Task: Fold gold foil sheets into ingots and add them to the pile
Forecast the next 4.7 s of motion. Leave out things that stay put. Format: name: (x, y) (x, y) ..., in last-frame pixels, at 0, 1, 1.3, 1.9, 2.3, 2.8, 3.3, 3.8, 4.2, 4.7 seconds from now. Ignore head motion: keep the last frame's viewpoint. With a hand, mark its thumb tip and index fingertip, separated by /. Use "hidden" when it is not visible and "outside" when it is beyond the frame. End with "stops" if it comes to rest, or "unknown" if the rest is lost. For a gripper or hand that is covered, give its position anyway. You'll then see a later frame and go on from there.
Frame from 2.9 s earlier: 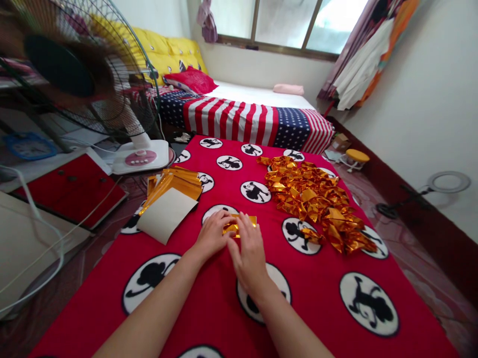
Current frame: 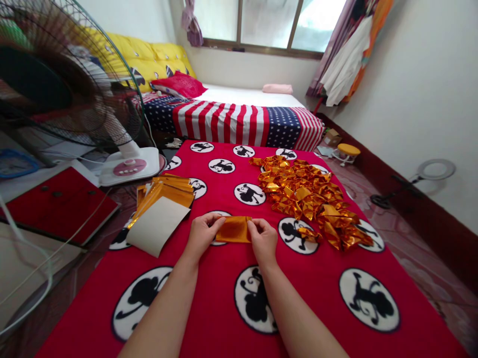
gold foil sheet: (233, 230) (234, 234) (233, 234) (234, 234) (232, 233) (233, 234) (236, 233) (231, 234) (226, 233) (223, 231)
left hand: (226, 218)/(226, 221) (225, 218)/(225, 223) (222, 220)/(221, 223) (226, 225)/(230, 226) (232, 237)/(230, 226) (224, 242)/(231, 225) (222, 236)/(229, 227) (225, 240)/(233, 227) (268, 237)/(265, 212) (259, 238)/(257, 214)
right hand: (250, 220)/(248, 225) (250, 220)/(248, 226) (248, 222)/(247, 229) (247, 223)/(244, 223) (237, 225)/(244, 223) (249, 233)/(247, 222) (190, 256)/(217, 219) (225, 261)/(240, 227) (231, 256)/(230, 234) (229, 258)/(233, 228)

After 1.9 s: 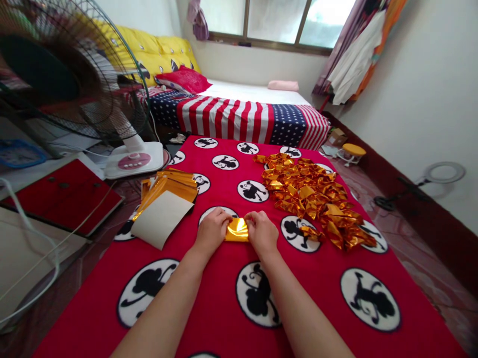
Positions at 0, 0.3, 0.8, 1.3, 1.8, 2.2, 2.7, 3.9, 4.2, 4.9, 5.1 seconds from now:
gold foil sheet: (237, 230) (234, 229) (235, 230) (238, 229) (234, 230) (228, 229) (225, 227) (236, 230) (235, 231) stops
left hand: (229, 221)/(233, 222) (234, 233)/(233, 222) (226, 238)/(234, 221) (224, 231)/(231, 223) (228, 236)/(235, 223) (270, 234)/(268, 210) (261, 235)/(260, 211) (227, 228)/(226, 208) (227, 232)/(221, 210) (227, 233)/(234, 237) (221, 243)/(233, 241)
right hand: (249, 219)/(246, 219) (240, 221)/(246, 220) (251, 230)/(249, 219) (193, 250)/(220, 215) (227, 256)/(242, 223) (233, 252)/(233, 230) (231, 254)/(235, 224) (246, 249)/(254, 224) (248, 235)/(254, 216) (259, 238)/(250, 238) (256, 254)/(244, 249)

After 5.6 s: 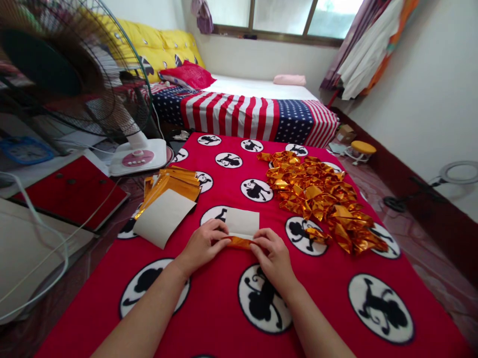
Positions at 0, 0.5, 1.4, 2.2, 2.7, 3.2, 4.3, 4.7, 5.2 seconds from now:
left hand: (230, 239)/(231, 243) (229, 236)/(225, 239) (226, 232)/(224, 238) (226, 233)/(224, 238) (227, 233)/(229, 233) stops
right hand: (252, 242)/(250, 247) (256, 240)/(258, 247) (260, 239)/(260, 245) (259, 239)/(260, 241) (258, 238)/(254, 239) (248, 237)/(255, 238) (264, 244)/(258, 236) (203, 270)/(221, 230) (232, 279)/(247, 240)

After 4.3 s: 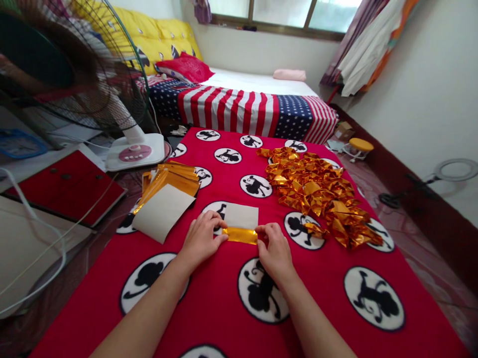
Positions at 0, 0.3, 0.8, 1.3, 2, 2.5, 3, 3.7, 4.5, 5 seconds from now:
gold foil sheet: (241, 223) (242, 223) (241, 223) (240, 222) (242, 220) (244, 215) (248, 209) (248, 208) (243, 204) (240, 205)
left hand: (226, 235)/(227, 229) (223, 231)/(225, 229) (225, 234)/(226, 228) (272, 278)/(275, 238) (231, 261)/(237, 228) (238, 245)/(241, 221) (242, 237)/(246, 215) (252, 244)/(250, 218) (243, 237)/(242, 213) (232, 228)/(232, 202)
right hand: (263, 239)/(257, 231) (203, 264)/(221, 225) (231, 272)/(247, 235) (241, 265)/(239, 236) (217, 271)/(230, 231) (235, 244)/(253, 216) (239, 240)/(253, 214) (249, 238)/(255, 214) (262, 228)/(269, 212) (262, 232)/(268, 212)

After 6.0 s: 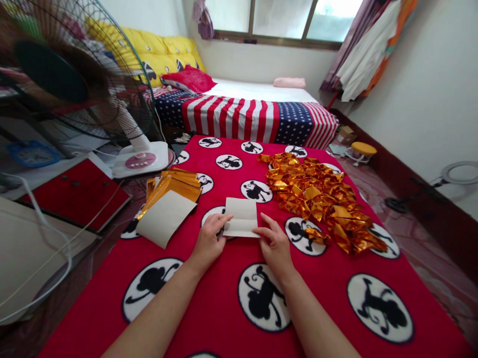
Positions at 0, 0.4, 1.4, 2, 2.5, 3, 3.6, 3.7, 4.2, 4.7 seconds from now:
gold foil sheet: (241, 218) (243, 220) (237, 244) (238, 240) (239, 238) (239, 240) (240, 241) (240, 241) (240, 240) (242, 246)
left hand: (224, 232)/(235, 218) (233, 229)/(236, 226) (233, 232)/(234, 223) (231, 231)/(232, 227) (232, 231)/(233, 234) (233, 232)/(231, 223) (230, 230)/(230, 228) stops
right hand: (262, 235)/(252, 231) (264, 228)/(260, 225) (246, 239)/(247, 228) (250, 233)/(248, 229) (250, 230)/(255, 231) (250, 231)/(253, 223) (248, 233)/(252, 219) (252, 230)/(252, 221) (252, 231)/(252, 229) (249, 235)/(249, 229)

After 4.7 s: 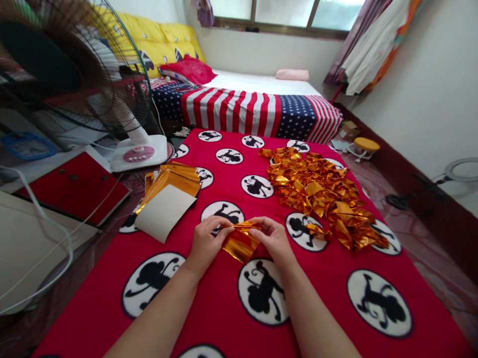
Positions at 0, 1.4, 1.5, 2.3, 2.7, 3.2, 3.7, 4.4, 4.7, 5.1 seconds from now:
gold foil sheet: (242, 242) (244, 238) (244, 238) (246, 228) (245, 228) (244, 235) (243, 238) stops
left hand: (232, 226)/(232, 226) (237, 231)/(239, 234) (237, 231)/(240, 234) (238, 232)/(239, 233) (232, 226)/(232, 228) (229, 224)/(229, 228) (230, 225)/(230, 230) (230, 225)/(223, 230) (230, 225)/(217, 224) (231, 225)/(219, 225)
right hand: (249, 230)/(249, 224) (248, 231)/(256, 229) (249, 230)/(258, 222) (253, 228)/(255, 230) (259, 224)/(259, 228) stops

